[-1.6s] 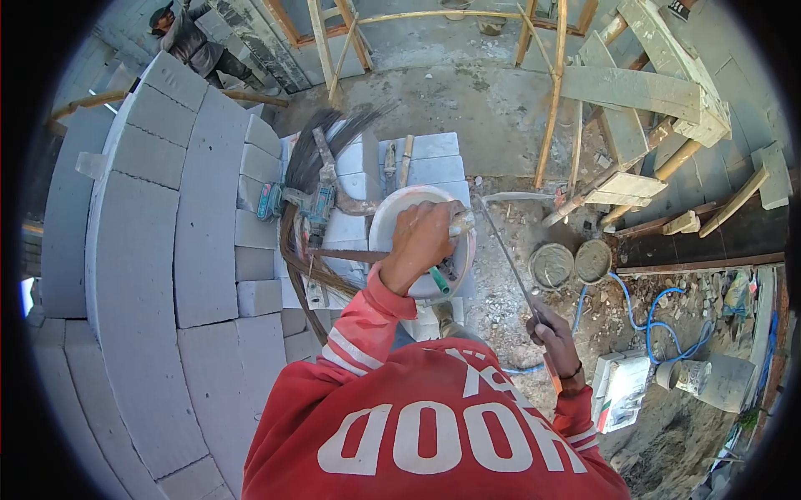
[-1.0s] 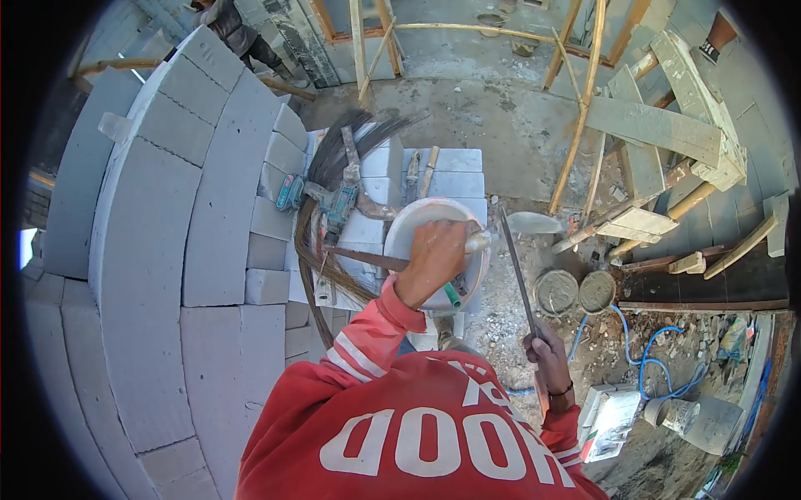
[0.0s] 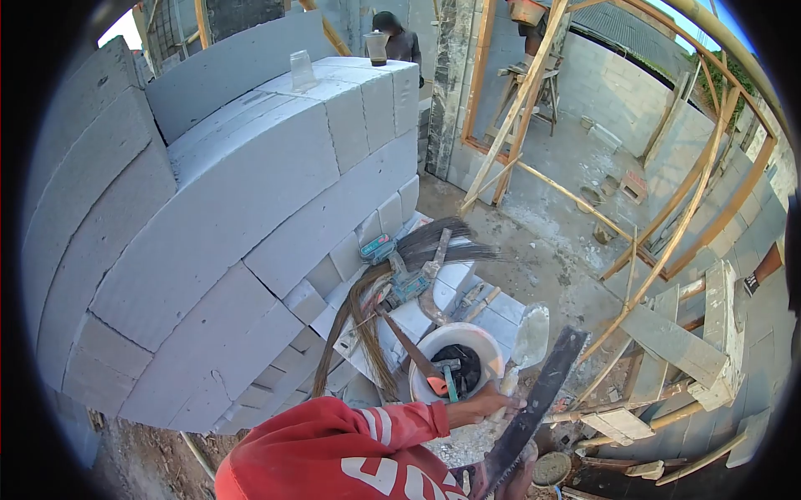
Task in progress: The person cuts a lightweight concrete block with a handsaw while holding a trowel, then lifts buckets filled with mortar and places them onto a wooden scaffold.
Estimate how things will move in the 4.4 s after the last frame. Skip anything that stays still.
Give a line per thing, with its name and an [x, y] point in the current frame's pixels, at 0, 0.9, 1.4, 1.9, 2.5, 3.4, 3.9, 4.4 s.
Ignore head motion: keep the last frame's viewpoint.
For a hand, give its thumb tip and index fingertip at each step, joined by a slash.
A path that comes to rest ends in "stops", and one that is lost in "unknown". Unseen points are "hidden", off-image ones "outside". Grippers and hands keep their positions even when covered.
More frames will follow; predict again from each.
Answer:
metal trowel with wooden handle: [527, 349] [542, 325] [587, 372] [565, 381] [551, 381] [560, 363] [560, 362] [504, 324]
handsaw with orange and black handle: [534, 406] [571, 398] [573, 393] [572, 396] [620, 384] [648, 385] [581, 369] [574, 396]
left hand: [524, 399]/[517, 393] [519, 357]/[511, 345] [536, 384]/[535, 367] [535, 381]/[539, 366] [514, 384]/[520, 368] [535, 372]/[536, 383] [536, 371]/[535, 382] [484, 348]/[486, 350]
right hand: [527, 454]/[515, 444] [527, 467]/[524, 471] [544, 479]/[551, 477] [540, 476]/[552, 473] [549, 483]/[562, 478] [559, 476]/[568, 472] [548, 469]/[559, 465] [537, 462]/[537, 461]

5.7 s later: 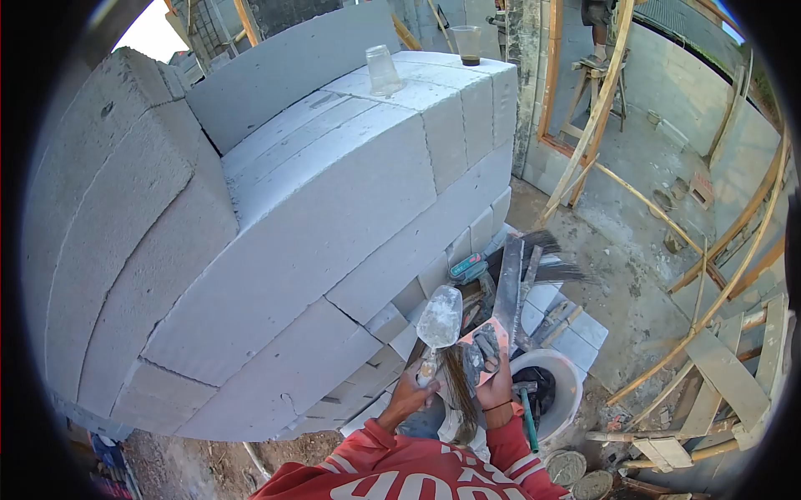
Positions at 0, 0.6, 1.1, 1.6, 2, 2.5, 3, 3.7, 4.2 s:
metal trowel with wooden handle: [437, 330] [433, 328] [474, 344] [493, 326] [490, 319] [492, 313] [526, 295] [573, 350] [567, 340]
handsaw with orange and black handle: [506, 300] [518, 318] [571, 362] [562, 363] [548, 360] [564, 353] [637, 327] [660, 352] [719, 328]
left hand: [442, 380]/[436, 366] [444, 376]/[440, 367] [475, 385]/[474, 380] [488, 358]/[485, 357] [485, 347]/[482, 355] [486, 343]/[485, 347] [511, 328]/[511, 330] [547, 372]/[541, 362] [542, 369]/[534, 357]
right hand: [503, 343]/[489, 333] [523, 370]/[518, 371] [565, 434]/[560, 442] [547, 446]/[546, 446] [531, 441]/[527, 446] [546, 447]/[546, 450] [561, 466]/[576, 459] [575, 477]/[592, 471] [590, 469]/[600, 462]

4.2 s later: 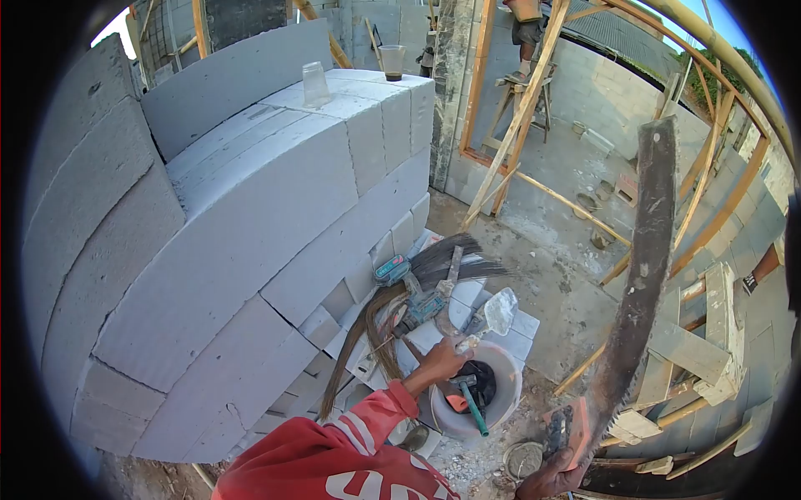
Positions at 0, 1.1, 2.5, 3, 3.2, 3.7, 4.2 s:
metal trowel with wooden handle: [493, 321] [484, 314] [504, 354] [505, 335] [504, 326] [536, 340] [534, 353]
handsaw with orange and black handle: [643, 285] [554, 330] [586, 358] [574, 325] [582, 302] [543, 351] [574, 355]
left hand: [473, 350]/[465, 342] [452, 343]/[449, 328] [486, 381]/[486, 360] [493, 373]/[493, 356] [492, 364]/[493, 347] [509, 372]/[515, 351] [507, 377]/[525, 350]
right hand: [545, 435]/[554, 428] [555, 411]/[544, 416] [562, 435]/[552, 445] [558, 432]/[562, 429] [559, 428]/[570, 422] [558, 432]/[574, 421] [563, 430]/[579, 421]

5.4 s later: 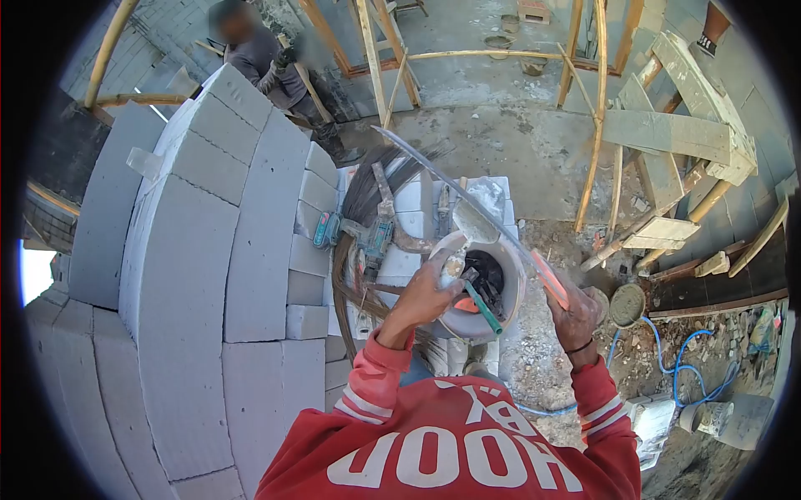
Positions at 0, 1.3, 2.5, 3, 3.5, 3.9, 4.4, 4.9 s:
metal trowel with wooden handle: [472, 230] [492, 210] [505, 220] [513, 220] [535, 182] [493, 209] [480, 216] [481, 219]
handsaw with orange and black handle: [484, 212] [513, 184] [519, 200] [580, 197] [533, 228] [608, 197] [492, 236] [498, 221]
left hand: [459, 280]/[458, 238] [485, 249]/[473, 227] [490, 258]/[479, 232] [481, 260]/[481, 233] [498, 252]/[487, 227] [482, 236]/[497, 241] [472, 244]/[487, 250] [469, 254]/[484, 259]
right hand: [547, 291]/[556, 270] [566, 292]/[576, 279] [564, 312]/[573, 300] [590, 315]/[589, 307] [572, 320]/[569, 316] [596, 327]/[604, 316] [547, 327]/[559, 313] [558, 320]/[571, 304]

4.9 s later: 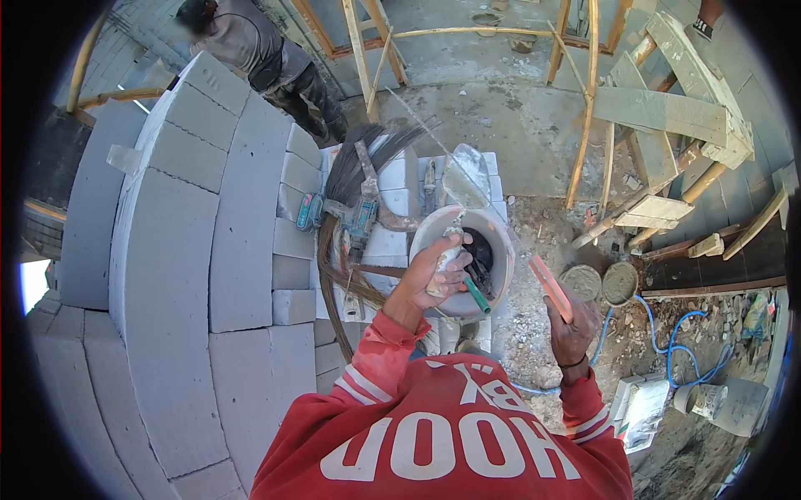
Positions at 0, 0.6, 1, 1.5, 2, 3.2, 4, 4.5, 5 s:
metal trowel with wooden handle: [463, 195] [443, 211] [439, 259] [435, 259] [430, 261] [412, 263] stops
handsaw with orange and black handle: [482, 196] [524, 207] [563, 239] [524, 229] [350, 247] [523, 212] [421, 304] stops
left hand: [452, 231]/[468, 237] [433, 261]/[444, 260] [429, 293]/[419, 277] [434, 289]/[420, 267] [383, 297]/[374, 276] [423, 286]/[415, 270] [287, 258]/[237, 230] outside outside/[221, 499]
right hand: [547, 300]/[560, 284] [553, 282]/[564, 274] [568, 296]/[562, 297] [541, 294]/[533, 302] [433, 294]/[437, 285] [542, 203]/[537, 207] [446, 293]/[431, 277] [444, 300]/[439, 286] [443, 303]/[439, 284]

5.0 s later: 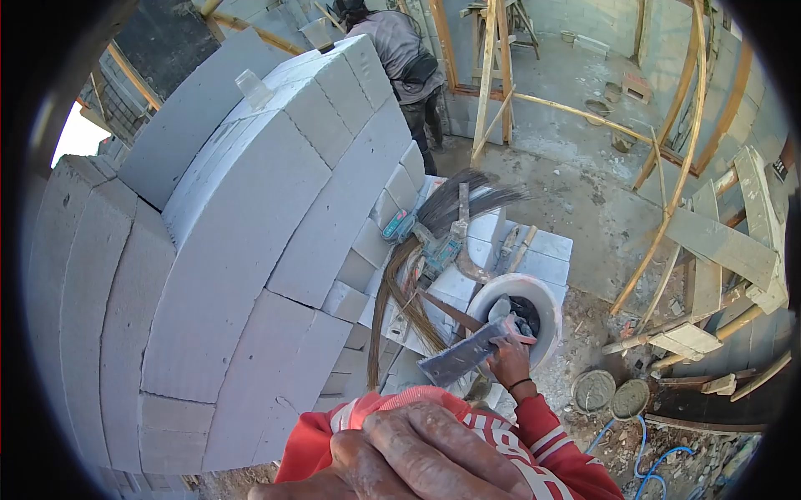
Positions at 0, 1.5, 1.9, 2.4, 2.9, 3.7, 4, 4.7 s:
handsaw with orange and black handle: [468, 354] [482, 343] stops
small bucket of mortar: [593, 391] [593, 391] [593, 391] [593, 391] [593, 391] [613, 399] [668, 402] hidden
left hand: [327, 487]/[372, 462] [507, 430]/[506, 422] [517, 436]/[510, 434] [565, 432]/[562, 428] [511, 456]/[508, 455] [576, 430]/[575, 404] [638, 428]/[651, 390] unknown
right hand: [488, 355]/[492, 338] [513, 497]/[513, 498] [571, 491]/[572, 490] [633, 423]/[636, 425] [582, 387]/[585, 392] [625, 396]/[623, 408] [728, 377]/[723, 392] unknown

